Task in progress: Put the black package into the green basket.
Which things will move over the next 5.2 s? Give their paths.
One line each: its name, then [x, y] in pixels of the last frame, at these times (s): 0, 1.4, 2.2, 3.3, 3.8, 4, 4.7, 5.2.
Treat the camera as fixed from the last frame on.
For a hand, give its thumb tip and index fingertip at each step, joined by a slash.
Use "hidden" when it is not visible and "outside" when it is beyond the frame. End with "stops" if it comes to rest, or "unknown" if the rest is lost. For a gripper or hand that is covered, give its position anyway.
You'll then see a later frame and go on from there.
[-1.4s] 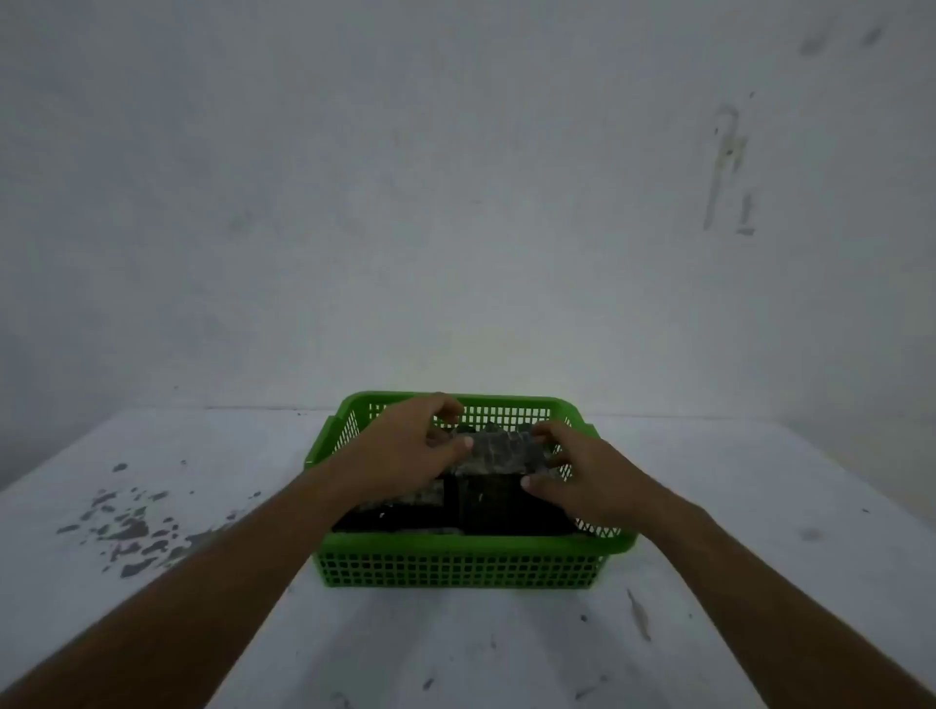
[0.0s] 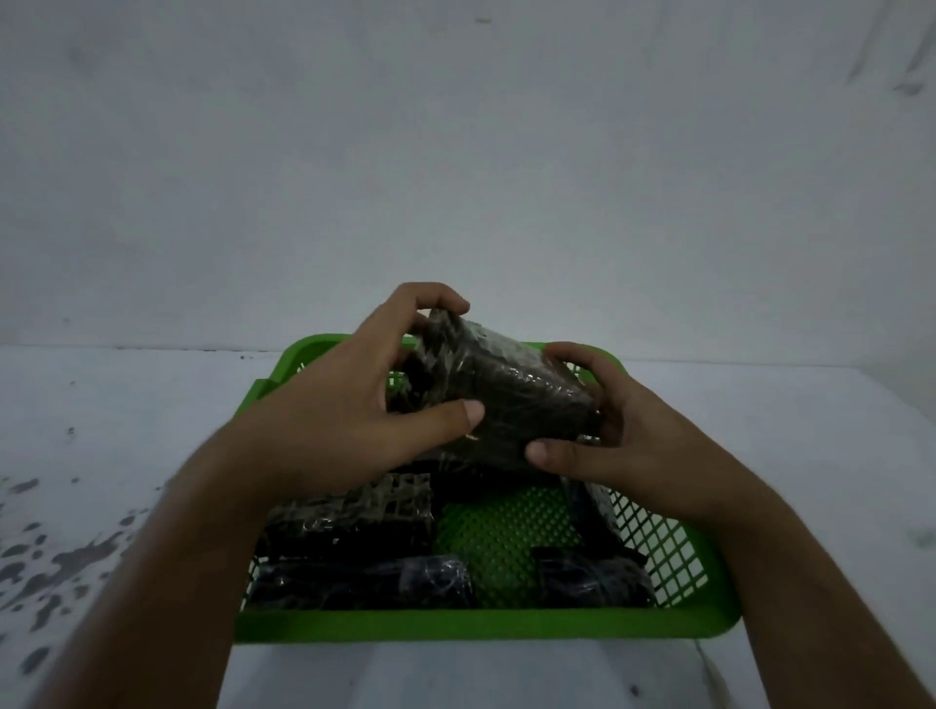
boxy black package labeled A: [505, 392] [512, 488] [598, 424] [503, 499] [563, 474] [548, 492] [488, 513] [498, 527]
long slim black package labeled A: [363, 583] [363, 583] [440, 577] [351, 550] [369, 552] [371, 549] [335, 536] [353, 533]
left hand: [490, 405]/[474, 300] [466, 512]/[489, 412] [479, 535]/[479, 498] [399, 511]/[446, 477] [441, 534]/[453, 494] [432, 547]/[438, 493] [385, 524]/[388, 449] [390, 526]/[394, 486]
right hand: [534, 459]/[537, 359] [531, 532]/[509, 424] [658, 463]/[635, 351] [536, 533]/[524, 425] [623, 509]/[590, 395] [587, 525]/[563, 411] [508, 551]/[490, 446] [502, 573]/[454, 468]

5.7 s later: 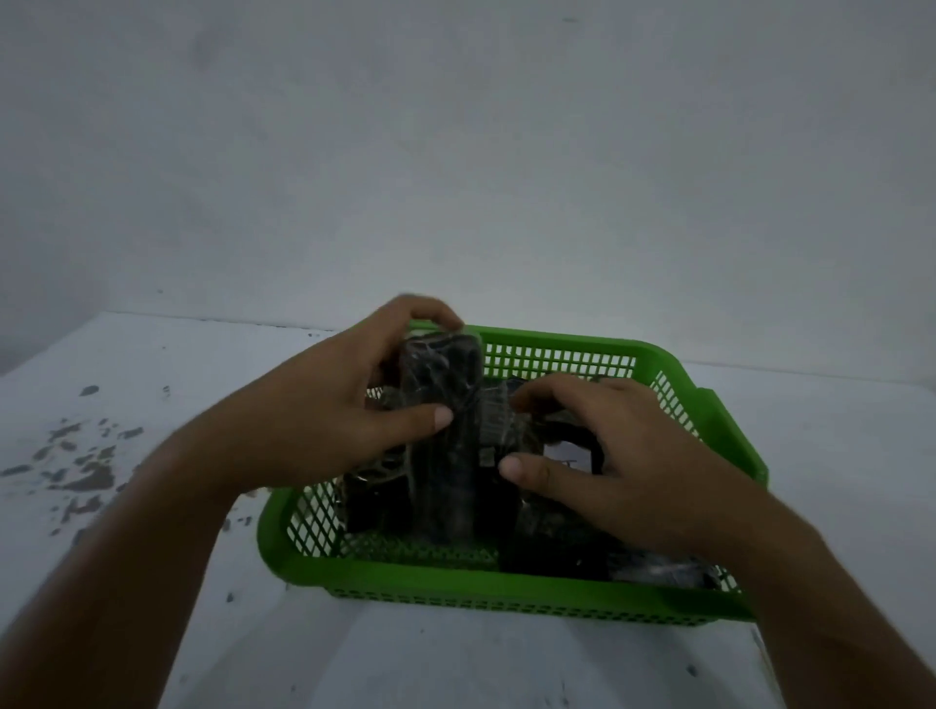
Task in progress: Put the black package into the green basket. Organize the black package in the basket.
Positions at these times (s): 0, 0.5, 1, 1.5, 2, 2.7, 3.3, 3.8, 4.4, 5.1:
long slim black package labeled A: [443, 436] [415, 358] [409, 404] [209, 498] [253, 540] stops
medium glossy black package labeled A: [377, 494] [377, 494] [377, 494] [377, 494] [399, 506] [417, 429] [406, 512] [417, 515] stops
large flat black package labeled A: [490, 417] [490, 417] [490, 417] [490, 417] [490, 417] [490, 417] [490, 417] [394, 418] [404, 399] [432, 379]
left hand: [451, 410]/[460, 334] [375, 406]/[371, 285] [333, 480]/[344, 365] [128, 557]/[121, 496] [258, 454]/[279, 391] [393, 456]/[403, 389] [382, 442]/[401, 398] [387, 420]/[400, 386] [395, 403]/[396, 362] [399, 333]/[398, 336]
right hand: [502, 457]/[500, 402] [492, 424]/[470, 366] [446, 452]/[452, 364] [417, 552]/[420, 473] [440, 541]/[434, 469] [429, 483]/[423, 396] [438, 559]/[457, 498] [454, 471]/[451, 407] [459, 427]/[447, 381] [496, 350]/[492, 327]

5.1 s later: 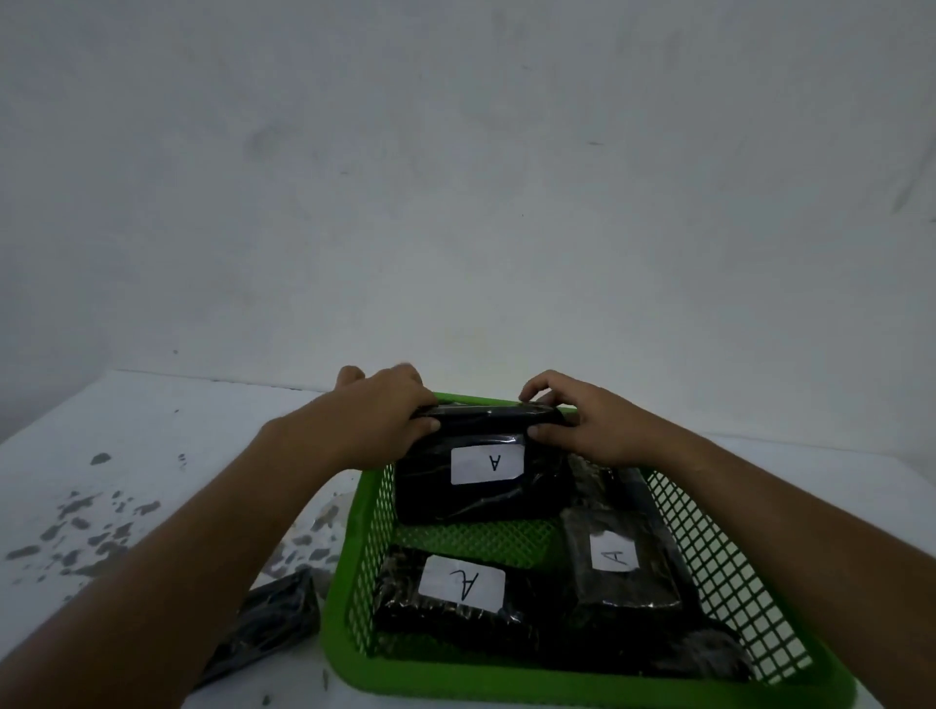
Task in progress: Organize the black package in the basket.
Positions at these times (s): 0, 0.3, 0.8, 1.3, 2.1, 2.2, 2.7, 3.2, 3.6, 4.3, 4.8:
medium glossy black package labeled A: [459, 602] [459, 602] [459, 602] [453, 591] [452, 563] stops
large flat black package labeled A: [480, 463] [483, 464] [491, 494] [495, 493] [554, 499] stops
small black package labeled A: [589, 479] [589, 479] [589, 479] [589, 479] [589, 479] [589, 479] [599, 480] [599, 482] [604, 485] [599, 462] [604, 469]
flat black package labeled B: [651, 519] [651, 519] [651, 519] [651, 519] [651, 519] [725, 541] [753, 518] [731, 517] [743, 510] [719, 514] [718, 516]
left hand: [439, 413]/[432, 412] [452, 439]/[463, 407] [474, 535]/[464, 475] [475, 574]/[471, 501] [523, 514]/[518, 491] [556, 493]/[556, 475] [586, 473]/[599, 459] [595, 497]/[594, 479] [600, 503]/[605, 479] [616, 460]/[637, 429] [618, 436]/[622, 432]
right hand: [528, 429]/[523, 406] [524, 423]/[521, 409] [525, 491]/[532, 451] [521, 524]/[527, 484] [655, 498]/[674, 480] [648, 523]/[673, 486] [685, 490]/[694, 480] [698, 525]/[682, 481] [669, 512]/[681, 507] [664, 521]/[666, 479] [662, 520]/[658, 476]

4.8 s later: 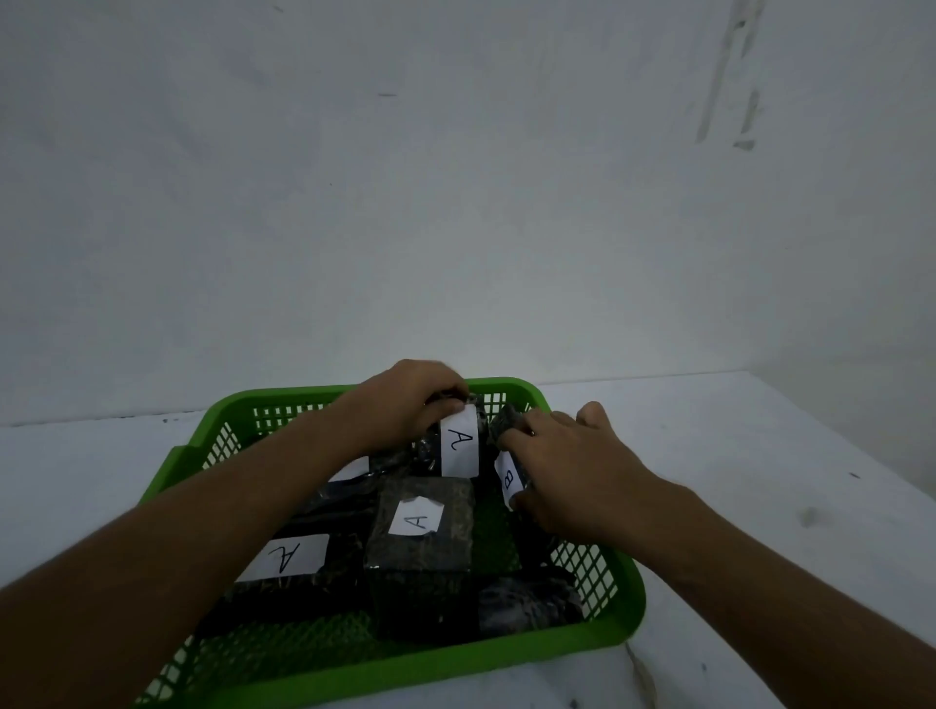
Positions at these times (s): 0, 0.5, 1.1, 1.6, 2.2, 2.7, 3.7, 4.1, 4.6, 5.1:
boxy black package labeled A: [418, 545] [418, 545] [418, 545] [418, 545] [418, 545] [418, 545] [424, 546] [424, 552] [429, 557] [434, 563]
small black package labeled A: [455, 440] [454, 455] [441, 455] [442, 456] [441, 456] [446, 472] stops
flat black package labeled B: [512, 475] [511, 467] [512, 471] [506, 470] [504, 492] [499, 518] stops
small black package labeled B: [526, 602] [526, 602] [526, 602] [526, 602] [526, 602] [508, 608] [508, 617] [533, 584] [555, 571] [537, 606]
left hand: [461, 404]/[469, 399] [453, 478]/[470, 427] [438, 483]/[445, 441] [449, 475]/[456, 439] [433, 458]/[437, 445] [427, 525]/[443, 448] [436, 579]/[440, 478] [451, 540]/[458, 482] [547, 570]/[558, 446] [461, 506]/[477, 463]
right hand: [502, 482]/[500, 438] [514, 535]/[490, 488] [528, 525]/[548, 504] [533, 545]/[537, 495] [532, 533]/[503, 504] [498, 579]/[519, 576] [473, 601]/[479, 586] [507, 539]/[482, 509] [559, 516]/[527, 477] [534, 559]/[523, 542]

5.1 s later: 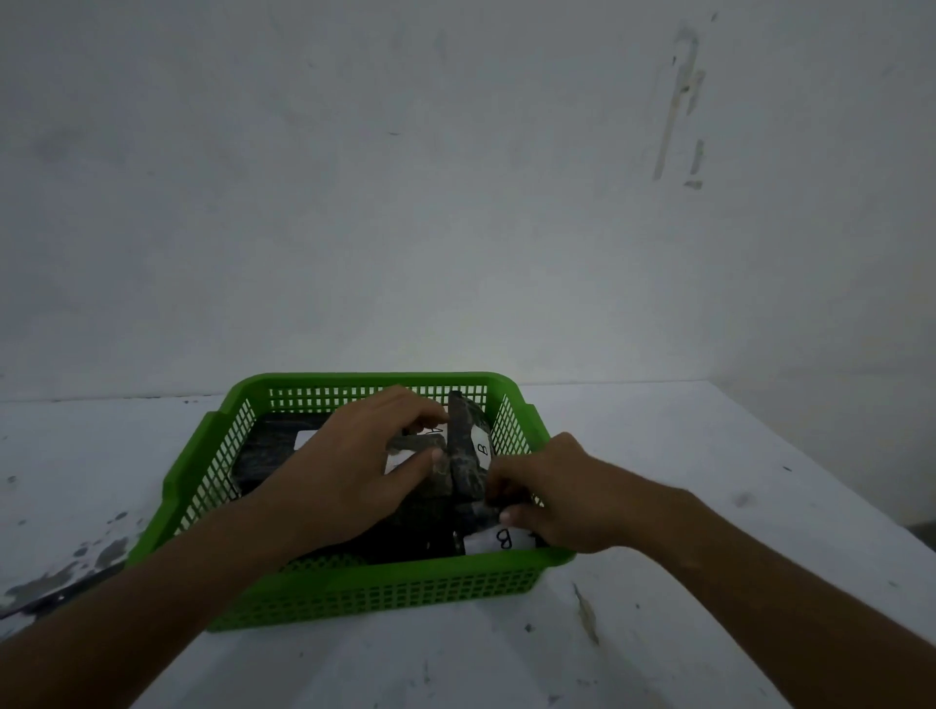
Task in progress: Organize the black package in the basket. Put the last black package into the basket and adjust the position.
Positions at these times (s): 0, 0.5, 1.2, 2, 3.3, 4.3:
long slim black package labeled A: [58, 596] [58, 596] [58, 596] [58, 596] [250, 508] [272, 564]
left hand: [440, 451]/[454, 420] [420, 456]/[429, 436] [421, 455]/[427, 438] [82, 556]/[91, 519] [160, 562]/[187, 484] [178, 553]/[206, 534]
right hand: [498, 505]/[491, 494] [501, 516]/[499, 496] [456, 470]/[451, 440] [251, 494]/[259, 481] [249, 546]/[230, 478] [321, 552]/[308, 555]

